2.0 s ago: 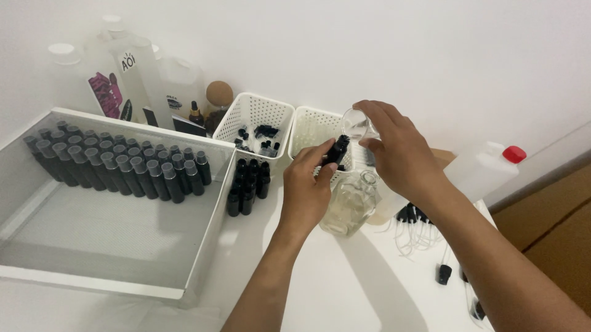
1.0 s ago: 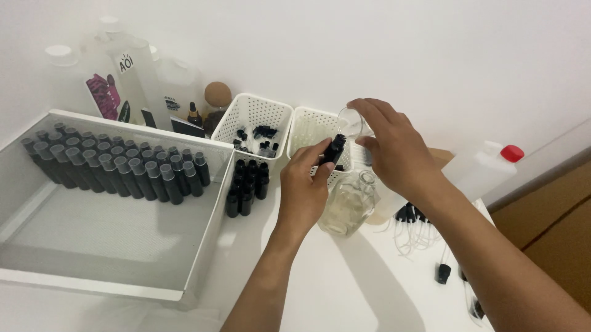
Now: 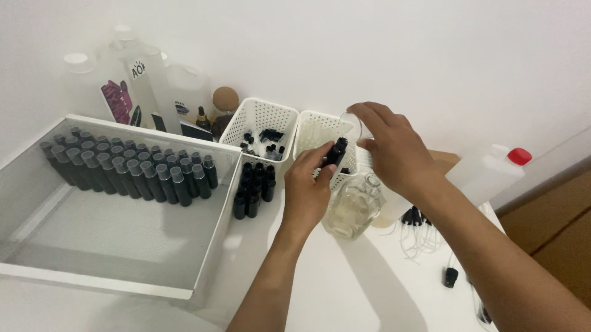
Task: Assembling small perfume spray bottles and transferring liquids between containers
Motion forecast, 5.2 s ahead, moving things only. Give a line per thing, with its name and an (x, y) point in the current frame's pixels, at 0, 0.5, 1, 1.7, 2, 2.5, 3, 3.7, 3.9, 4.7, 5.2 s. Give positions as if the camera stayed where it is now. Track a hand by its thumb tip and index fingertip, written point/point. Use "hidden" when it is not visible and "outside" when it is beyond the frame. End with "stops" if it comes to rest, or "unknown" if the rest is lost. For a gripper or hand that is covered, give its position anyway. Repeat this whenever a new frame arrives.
small black spray bottle: (335, 155) (334, 154) (333, 152) (324, 148) (309, 144) (311, 145) (313, 145) (334, 156) (332, 154) (330, 170) (315, 168)
small glass beaker: (351, 127) (348, 127) (345, 125) (366, 113) (380, 225) (369, 250) stops
black spray pump with tube: (450, 278) (450, 278) (450, 278) (450, 278) (450, 278) (450, 278) (458, 275) (438, 198) (425, 193) (353, 157) (334, 148)
left hand: (330, 167)/(331, 142) (329, 166)/(330, 141) (328, 165)/(329, 141) (321, 157)/(319, 133) (308, 154)/(306, 130) (312, 156)/(304, 131) (315, 157)/(305, 132) (332, 166)/(333, 140) (331, 166)/(333, 141) (348, 167)/(340, 146) (332, 152)/(334, 150)
right hand: (362, 140)/(351, 111) (359, 137)/(346, 110) (365, 141)/(343, 113) (380, 126)/(359, 103) (358, 234)/(378, 212) (358, 270)/(386, 239) (449, 277)/(459, 267) (453, 203)/(433, 190) (436, 196)/(417, 186) (357, 140)/(356, 157) (338, 141)/(331, 142)

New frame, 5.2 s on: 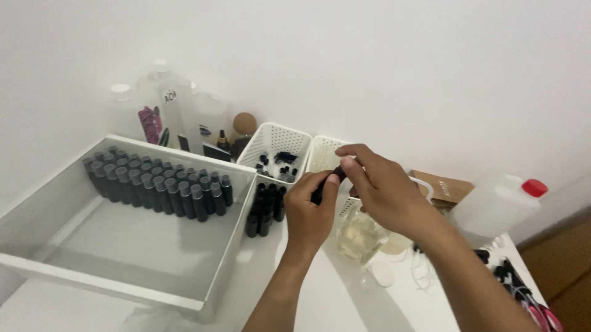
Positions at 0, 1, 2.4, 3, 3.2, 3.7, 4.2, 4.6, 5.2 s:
small black spray bottle: (322, 189) (328, 182) (307, 186) (319, 166) (338, 171) (430, 165) (423, 161) (415, 161) (380, 175)
black spray pump with tube: (340, 172) (333, 158) (314, 151) (322, 143) (330, 141) (434, 131) (423, 129) (414, 128) (365, 145)
left hand: (338, 175)/(340, 174) (320, 169)/(337, 180) (306, 169)/(317, 184) (324, 171)/(331, 156) (330, 174)/(324, 147) (281, 160)/(280, 149) (281, 163)/(280, 163) (283, 141)/(288, 142) (333, 123)/(335, 125)
right hand: (344, 165)/(339, 165) (326, 165)/(334, 170) (317, 154)/(292, 159) (339, 171)/(326, 148) (348, 186)/(337, 171) (430, 178)/(427, 172) (427, 178)/(417, 169) (417, 176)/(405, 166) (381, 188)/(365, 181)

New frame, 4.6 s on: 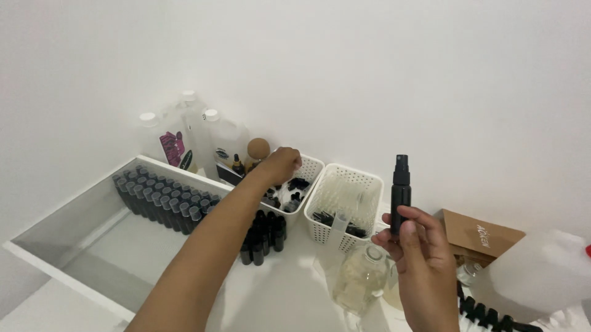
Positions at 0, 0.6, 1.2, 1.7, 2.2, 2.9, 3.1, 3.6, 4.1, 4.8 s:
small black spray bottle: (400, 208) (350, 218) (347, 217) (303, 217) (221, 201) (213, 240) (210, 237) stops
black spray pump with tube: (402, 170) (337, 184) (346, 181) (299, 186) (216, 172) hidden hidden hidden hidden hidden
small clear cap: hidden (315, 166) (344, 177) (296, 184) (212, 169) hidden hidden hidden (206, 217) (206, 217)
left hand: (293, 169)/(298, 170) (310, 159)/(317, 161) (341, 157)/(358, 191) (299, 167)/(313, 176) (216, 154)/(228, 165) (209, 231)/(215, 215) (196, 226)/(211, 219) (204, 223)/(212, 208) (299, 258)/(297, 246) (320, 277)/(315, 266)
right hand: (410, 224)/(400, 211) (361, 236)/(347, 225) (358, 232)/(363, 230) (327, 238)/(354, 225) (368, 237)/(383, 216) (357, 243)/(359, 221) (361, 243)/(362, 222) (363, 243)/(363, 223) (400, 240)/(397, 221) (392, 271)/(398, 241)

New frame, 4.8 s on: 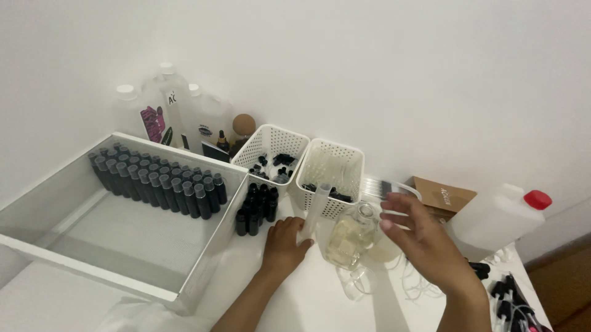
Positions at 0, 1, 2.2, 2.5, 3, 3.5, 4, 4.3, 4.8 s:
glass bottle of yellowish liquid: (352, 238) (340, 235) (357, 224) (352, 227) (356, 230) (362, 231) (363, 230) stops
right hand: (385, 220)/(387, 197) (337, 247)/(368, 216) (354, 229)/(375, 184) (342, 232)/(350, 189) (343, 227)/(344, 187) (345, 225)/(346, 186) (342, 223)/(344, 185) (339, 222)/(343, 184) (338, 220)/(344, 183)

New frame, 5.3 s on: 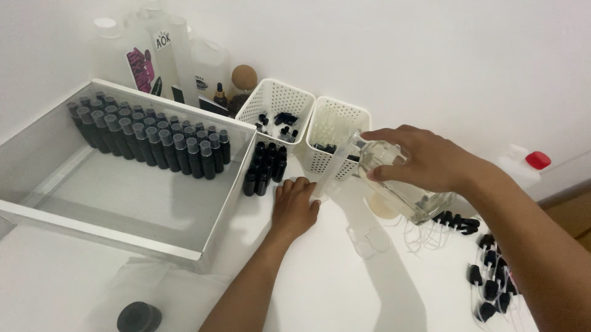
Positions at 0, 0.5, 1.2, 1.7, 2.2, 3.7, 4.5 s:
glass bottle of yellowish liquid: (401, 182) (400, 181) (396, 184) (371, 186) stops
plastic squeeze wash bottle: (382, 207) (382, 207) (382, 207) (382, 207) (382, 207) (421, 199) (427, 198)
right hand: (369, 174)/(368, 138) (368, 173)/(367, 137) (368, 178)/(367, 137) (368, 200)/(384, 159) (374, 199)/(406, 155) (411, 217)/(426, 186) (418, 214)/(435, 183)

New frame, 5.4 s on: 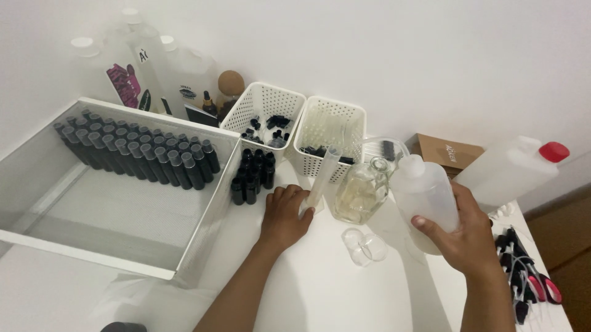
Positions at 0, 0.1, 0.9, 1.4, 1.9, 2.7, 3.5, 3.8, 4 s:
small glass beaker: (364, 247) (364, 247) (364, 247) (364, 247) (364, 247) (364, 247) (300, 186) (301, 183) (309, 184)
plastic squeeze wash bottle: (425, 203) (425, 203) (428, 203) (433, 204) (426, 202) (401, 187) (401, 187) (401, 187) hidden
clear graduated cylinder: (322, 178) (323, 178) (323, 179) (322, 178) (323, 179) (324, 179) (327, 175) (343, 179) (402, 190)
left hand: (311, 210)/(308, 195) (311, 209)/(308, 196) (311, 210)/(309, 195) (311, 210)/(309, 196) (311, 210)/(310, 195) (292, 205)/(301, 184) (302, 202)/(287, 176) (294, 201)/(284, 174) (306, 202)/(293, 176)
right hand: (419, 219)/(439, 185) (418, 219)/(439, 185) (422, 219)/(443, 186) (426, 218)/(447, 188) (418, 216)/(443, 181) (403, 239)/(409, 209) (328, 174)/(353, 148) (340, 171)/(348, 165) (406, 175)/(399, 149)

